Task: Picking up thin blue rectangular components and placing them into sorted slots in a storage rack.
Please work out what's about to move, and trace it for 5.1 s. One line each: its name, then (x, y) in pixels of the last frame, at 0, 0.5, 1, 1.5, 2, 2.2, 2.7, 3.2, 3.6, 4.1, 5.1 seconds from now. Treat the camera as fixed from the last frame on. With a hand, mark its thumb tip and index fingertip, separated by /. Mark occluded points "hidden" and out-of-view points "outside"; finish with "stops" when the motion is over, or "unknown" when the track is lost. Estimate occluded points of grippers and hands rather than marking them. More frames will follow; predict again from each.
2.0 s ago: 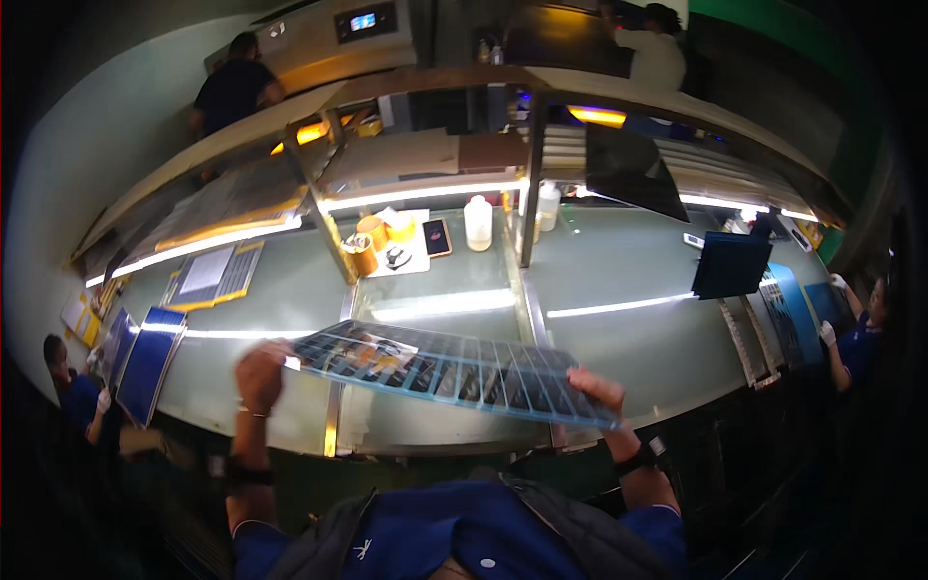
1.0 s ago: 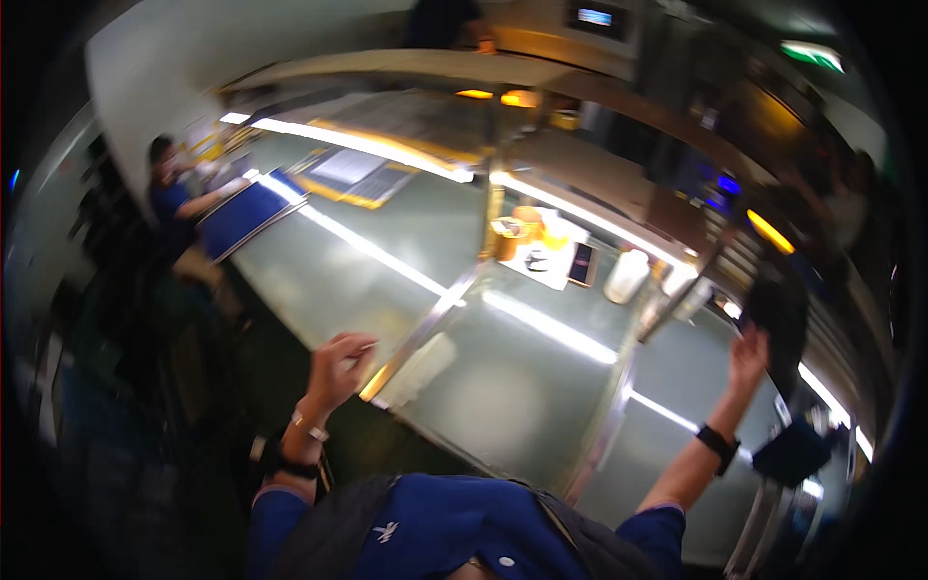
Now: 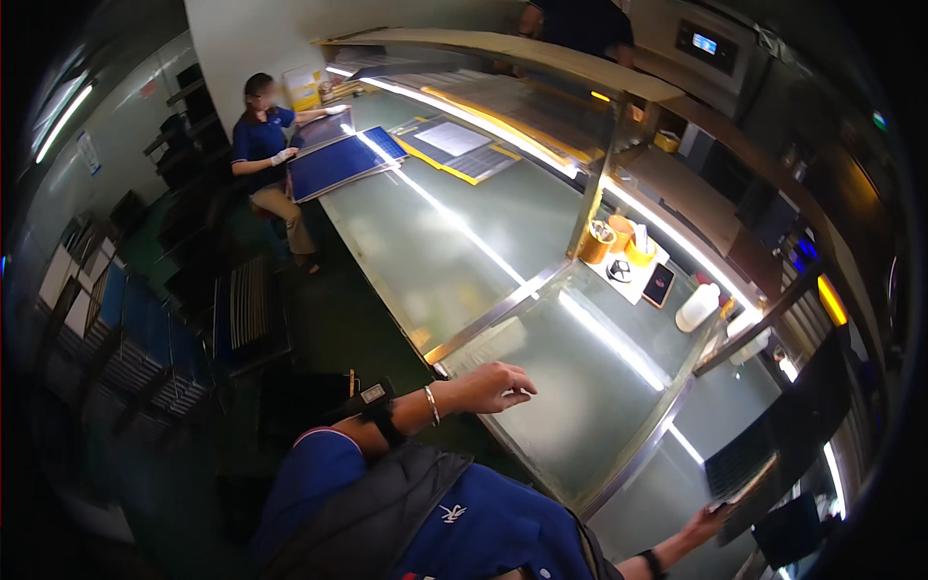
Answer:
thin blue rectangular board: (783, 428) (621, 485) (484, 350) (448, 292) (453, 269) (453, 269) (453, 269) (453, 269) (453, 269) (453, 269) (442, 282)
thin blue rectangular board: hidden hidden hidden hidden hidden hidden outside outside outside outside (550, 387)
clear film with black circuit pattern: hidden (621, 485) (484, 350) (448, 292) (453, 269) (453, 269) (453, 269) (453, 269) (453, 269) (453, 269) (442, 282)
left hand: (526, 401)/(531, 395) (543, 481)/(538, 475) (433, 373)/(449, 368) (402, 289)/(395, 262) (457, 318)/(455, 296) (504, 358)/(513, 335) (544, 410)/(557, 390) (539, 407)/(550, 386) (536, 420)/(552, 406) (529, 439)/(544, 422) (398, 348)/(396, 357)
right hand: (712, 505)/(730, 500) (555, 542)/(557, 528) (479, 519)/(497, 516) (500, 534)/(508, 533) outside (448, 579)/(451, 579) outside outside outside outside (539, 430)/(538, 431)

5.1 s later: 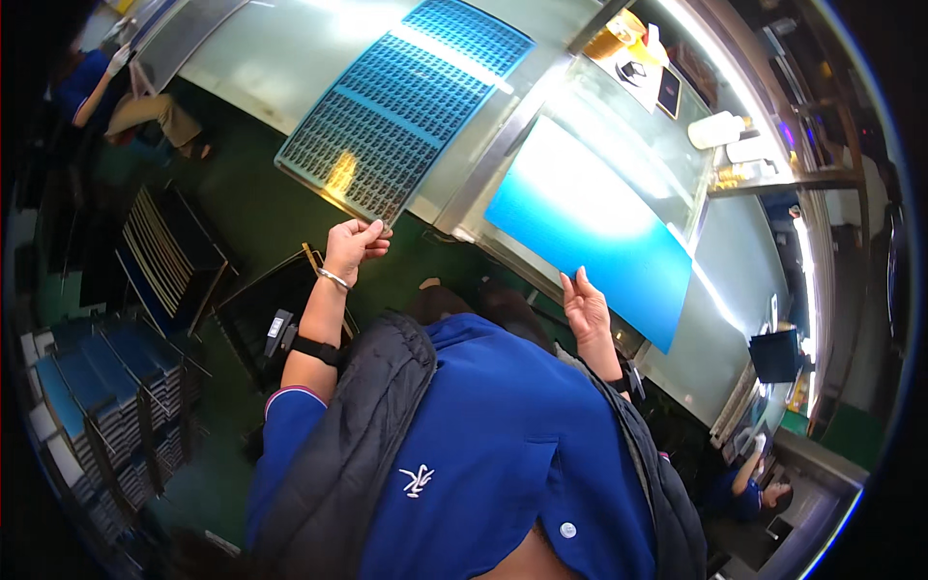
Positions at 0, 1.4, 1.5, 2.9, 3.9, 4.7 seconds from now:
thin blue rectangular board: (403, 104) (364, 117) stops
clear film with black circuit pattern: (403, 104) (396, 94) (391, 96) (596, 235) stops
left hand: (379, 220)/(380, 232) (448, 209)/(462, 197) (455, 203)/(468, 189) (497, 218)/(516, 194) (481, 231)/(519, 202) (473, 230)/(512, 205)
right hand: (582, 272)/(579, 271) (446, 109)/(440, 110) (442, 95)/(436, 99) (662, 334)/(669, 329) stops

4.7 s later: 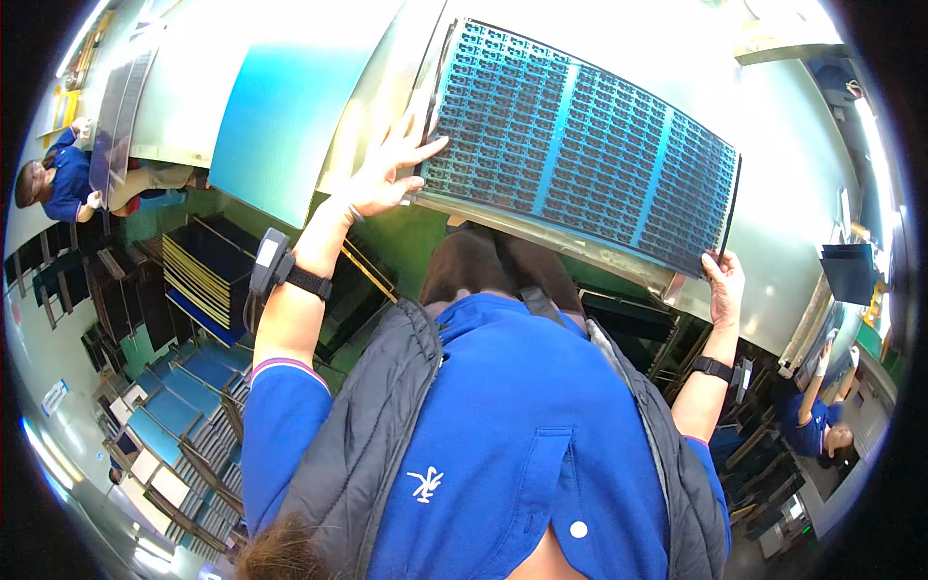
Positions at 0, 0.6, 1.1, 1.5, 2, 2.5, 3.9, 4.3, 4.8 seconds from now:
clear film with black circuit pattern: (583, 142) (584, 141) (583, 144) (584, 143) (585, 144) (592, 160) (593, 168) stops
left hand: (417, 183)/(450, 140) (422, 176)/(454, 134) (421, 183)/(450, 135) (423, 183)/(452, 135) (421, 186)/(451, 137) (401, 186)/(434, 139) (469, 69)/(458, 35) (462, 67)/(452, 32) (470, 123)/(450, 74)
right hand: (706, 258)/(713, 249) (707, 259)/(713, 253) (716, 260)/(718, 252) (713, 263)/(717, 255) (710, 262)/(714, 256) (722, 174)/(726, 177) (705, 172)/(726, 157) (675, 274)/(717, 241) (637, 215)/(658, 180)

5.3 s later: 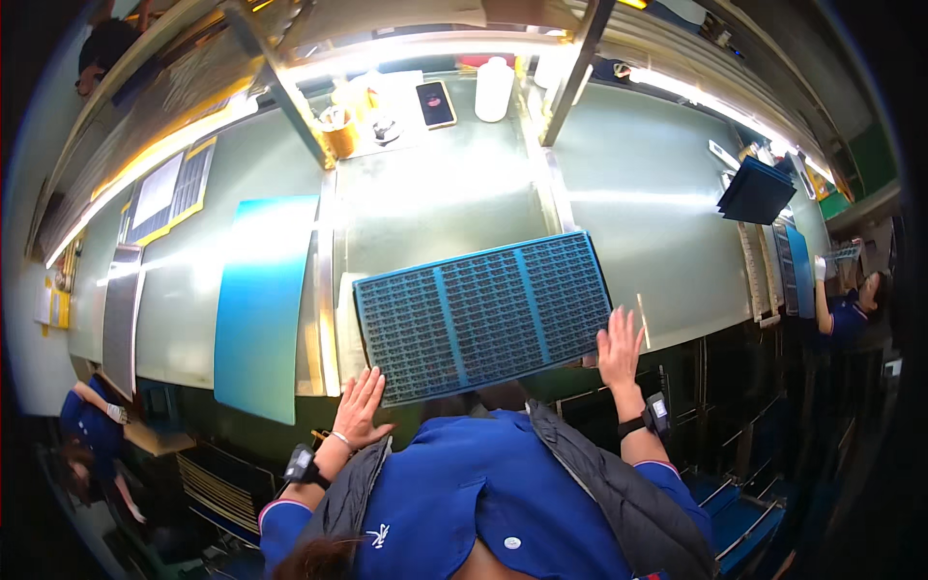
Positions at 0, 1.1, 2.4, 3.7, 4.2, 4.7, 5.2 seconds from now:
thin blue rectangular board: (262, 302) (258, 305) (306, 332) (638, 436) (634, 422) (639, 418) hidden
thin blue rectangular board: (486, 316) (488, 273) stops
clear film with black wavy pattern: hidden hidden (287, 322) (374, 253) (371, 248) (361, 199) (497, 334)
left hand: (385, 411)/(381, 372) (265, 409)/(264, 392) (324, 388)/(321, 385) (331, 311)/(331, 309) (330, 315)/(332, 313) (283, 284)/(287, 266) (410, 420)/(409, 405)
right hand: (602, 327)/(621, 303) (433, 321)/(428, 297) (338, 357)/(336, 358) (606, 447)/(617, 448) (607, 438)/(619, 437) (618, 428)/(625, 434) (640, 368)/(609, 365)

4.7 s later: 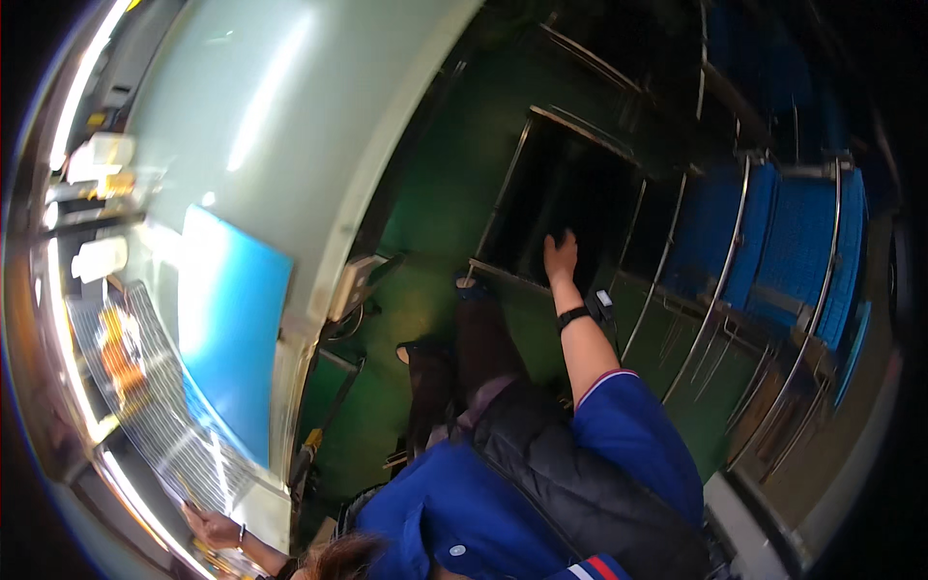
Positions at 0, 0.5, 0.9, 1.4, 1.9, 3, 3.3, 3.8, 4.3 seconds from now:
clear film with black wavy pattern: (160, 420) (292, 360) (282, 367) (245, 340) (247, 339) (252, 345) stops
left hand: (195, 509)/(187, 501) (323, 482)/(307, 478) (302, 475)/(300, 464) (271, 457)/(249, 447) (278, 457)/(252, 444) (283, 462)/(259, 446) (284, 462)/(260, 446) (246, 425)/(223, 415) (215, 404)/(196, 403)
right hand: (544, 234)/(564, 227) (355, 284)/(352, 298) (347, 270)/(346, 245) (294, 189)/(293, 172) (296, 194)/(295, 175) (220, 205)/(209, 191) (217, 200)/(216, 186) (217, 222)/(203, 201) (309, 263)/(262, 204)

